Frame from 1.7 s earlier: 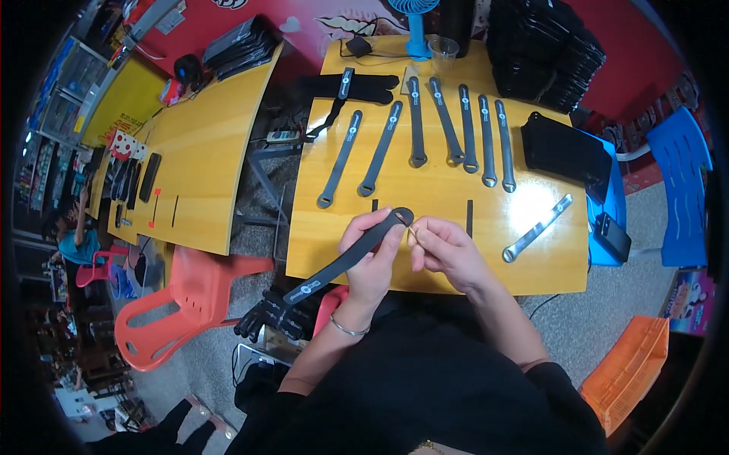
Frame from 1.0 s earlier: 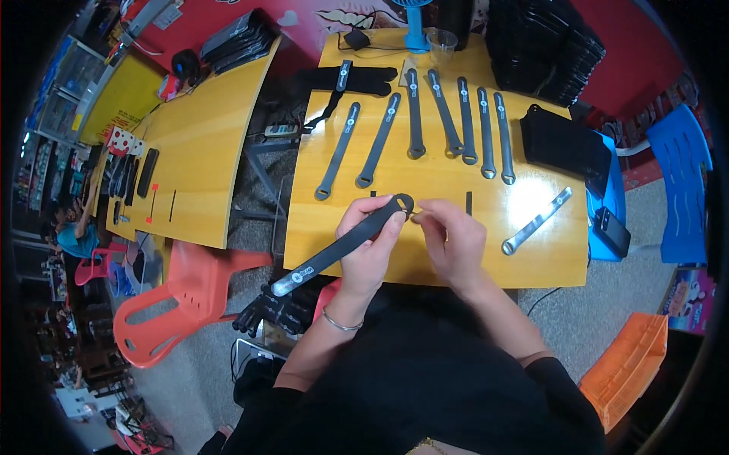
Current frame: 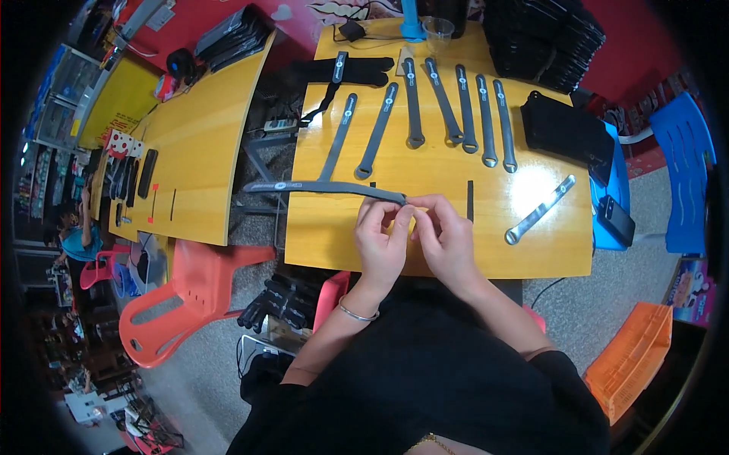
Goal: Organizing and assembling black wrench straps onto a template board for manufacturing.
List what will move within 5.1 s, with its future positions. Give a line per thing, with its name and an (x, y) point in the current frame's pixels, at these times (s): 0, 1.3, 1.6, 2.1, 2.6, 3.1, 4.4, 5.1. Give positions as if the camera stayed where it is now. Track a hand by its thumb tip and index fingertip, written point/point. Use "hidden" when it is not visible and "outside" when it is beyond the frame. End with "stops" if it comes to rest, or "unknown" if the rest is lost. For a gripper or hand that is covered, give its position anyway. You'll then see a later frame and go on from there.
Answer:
black strap with white logo: (330, 188) (361, 172) (385, 209) (387, 193) (417, 191) (417, 203) (391, 220) (416, 217)
black strap with white logo: (330, 185) (366, 167) (413, 219) (395, 187) (427, 184) (461, 225) (561, 229) (552, 210)
left hand: (413, 206)/(404, 210) (411, 231)/(405, 235) (395, 256)/(393, 257) (398, 233)/(418, 217) (421, 230)/(444, 219) (441, 245)/(448, 252) (374, 243)/(386, 255) (370, 213)/(379, 206)
right hand: (420, 210)/(416, 202) (429, 223)/(430, 222) (460, 201)/(462, 198) (505, 209)/(502, 203) (505, 209)/(521, 160) (472, 222)/(448, 215) (542, 254)/(555, 219) (475, 212)/(469, 212)

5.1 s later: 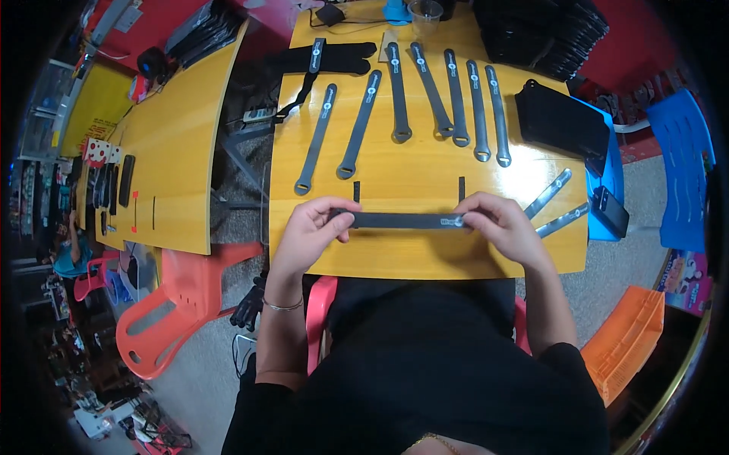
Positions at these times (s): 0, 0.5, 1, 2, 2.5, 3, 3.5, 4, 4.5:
black strap with white logo: (404, 221) (417, 186) (413, 186) (410, 185) (408, 185) (407, 185) (407, 183) stops
black strap with white logo: (541, 201) (541, 201) (541, 201) (541, 201) (541, 201) (541, 201) (533, 207) (488, 218) (412, 206)
left hand: (355, 218)/(364, 209) (366, 175)/(366, 172) (357, 177)/(359, 172) (352, 177)/(352, 171) (351, 178)/(351, 173) (352, 176)/(351, 170) (349, 179)/(348, 173) (473, 242)/(471, 206) (359, 205)/(366, 193)
right hand: (467, 215)/(461, 213) (483, 186)/(477, 184) (482, 179)/(476, 175) (473, 177)/(478, 177) (472, 178)/(478, 178) (471, 179)/(479, 177) (536, 208)/(538, 194) (498, 219)/(502, 210) (484, 203)/(476, 197)

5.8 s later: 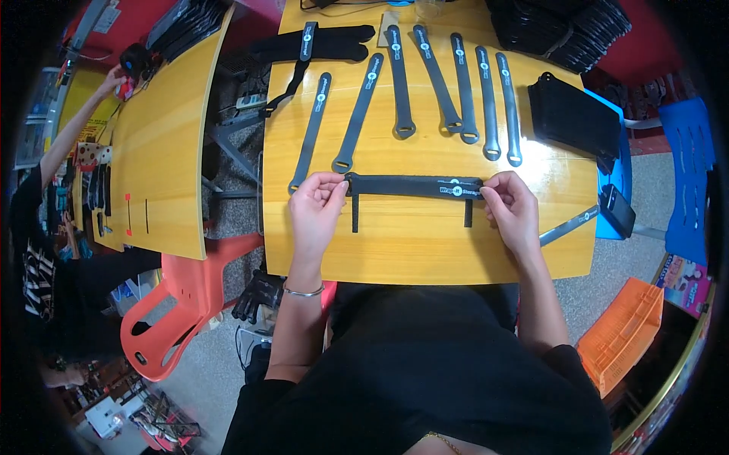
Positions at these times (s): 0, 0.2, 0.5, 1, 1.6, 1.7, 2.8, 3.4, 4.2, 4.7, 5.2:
black strap with white logo: (563, 230) (563, 230) (563, 230) (563, 230) (563, 230) (563, 230) (563, 230) (563, 230) (567, 235) (515, 270) (430, 246)
left hand: (348, 182)/(345, 178) (348, 182)/(345, 178) (348, 183)/(346, 178) (348, 183)/(346, 179) (347, 184)/(345, 180) (347, 184)/(345, 180) (347, 184)/(345, 181) (347, 183)/(345, 180) (364, 194)/(362, 178) (458, 266)/(455, 219) (372, 234)/(380, 224)
right hand: (487, 185)/(492, 184) (487, 186)/(491, 185) (487, 185)/(493, 183) (486, 184)/(495, 182) (484, 184)/(495, 182) (484, 184)/(495, 182) (482, 185)/(495, 179) (482, 185)/(494, 178) (552, 233)/(556, 214) (516, 257)/(526, 248) (490, 232)/(480, 219)

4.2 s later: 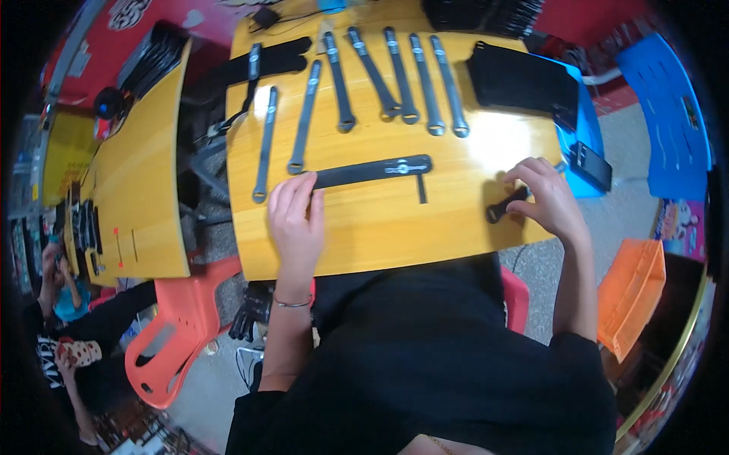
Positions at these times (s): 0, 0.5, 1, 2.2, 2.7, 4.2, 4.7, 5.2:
black strap with white logo: (525, 191) (466, 226) (383, 218) (371, 179) stops
black strap with white logo: (267, 143) (267, 143) (267, 143) (267, 143) (267, 143) (267, 143) (262, 151) (224, 228)
left hand: (321, 189)/(317, 174) (416, 241)/(404, 195) (333, 225)/(340, 215) (308, 186)/(306, 184) (308, 187)/(305, 185) (308, 187)/(305, 185) (258, 189)/(242, 184) (217, 250)/(208, 246)
right hand: (518, 198)/(517, 177) (481, 226)/(488, 214) (448, 205)/(436, 194) (440, 165)/(445, 162) (439, 167)/(444, 163) (438, 167)/(445, 158) (443, 166)/(448, 160) (385, 221)/(383, 167)

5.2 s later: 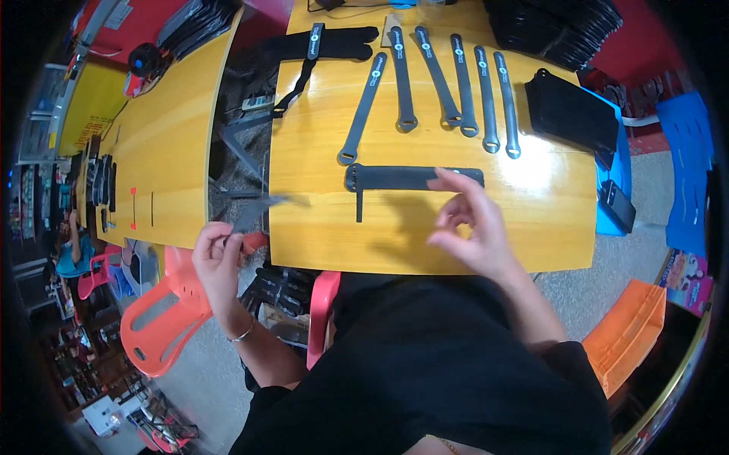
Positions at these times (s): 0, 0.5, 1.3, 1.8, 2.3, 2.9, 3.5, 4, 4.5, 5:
black strap with white logo: (257, 208) (410, 209) (414, 190) stops
black strap with white logo: (363, 108) (363, 108) (363, 108) (363, 108) (363, 108) (363, 108) (363, 108) (363, 108) (363, 108) (309, 125)
left hand: (246, 230)/(237, 225) (351, 210)/(357, 197) (348, 185)/(345, 182) (351, 183)/(348, 180) (352, 182)/(349, 181) (351, 182)/(348, 181) (350, 184)/(348, 183) (350, 184)/(348, 183) (343, 170)/(334, 172) (303, 162)/(282, 150)
right hand: (434, 228)/(442, 176) (469, 211)/(464, 203) (487, 190)/(490, 187) (487, 187)/(491, 186) (487, 186)/(491, 185) (485, 188)/(489, 186) (485, 188)/(489, 187) (485, 187)/(490, 186) (487, 187)/(497, 176) (492, 186)/(498, 175)

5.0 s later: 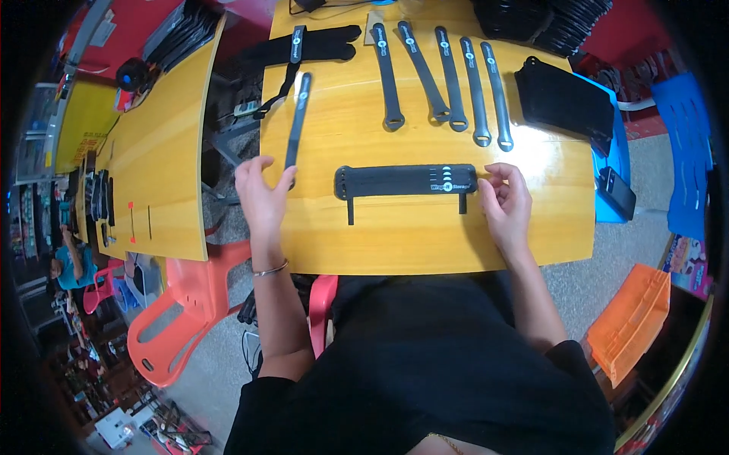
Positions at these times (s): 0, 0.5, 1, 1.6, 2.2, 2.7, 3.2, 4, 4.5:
black strap with white logo: (296, 131) (262, 181) (398, 229) (405, 192) stops
left hand: (293, 167)/(272, 157) (247, 228)/(238, 219) (342, 230)/(350, 219) (340, 193)/(341, 185) (343, 193)/(340, 189) (343, 192)/(340, 188) (342, 193)/(339, 189) (343, 192)/(339, 189) (355, 163)/(341, 155)
right hand: (485, 181)/(491, 169) (462, 205)/(468, 181) (464, 224)/(462, 218) (481, 188)/(479, 182) (478, 187)/(481, 184) (477, 187)/(482, 184) (475, 187)/(481, 182) (474, 186)/(482, 182) (483, 182)/(497, 169)

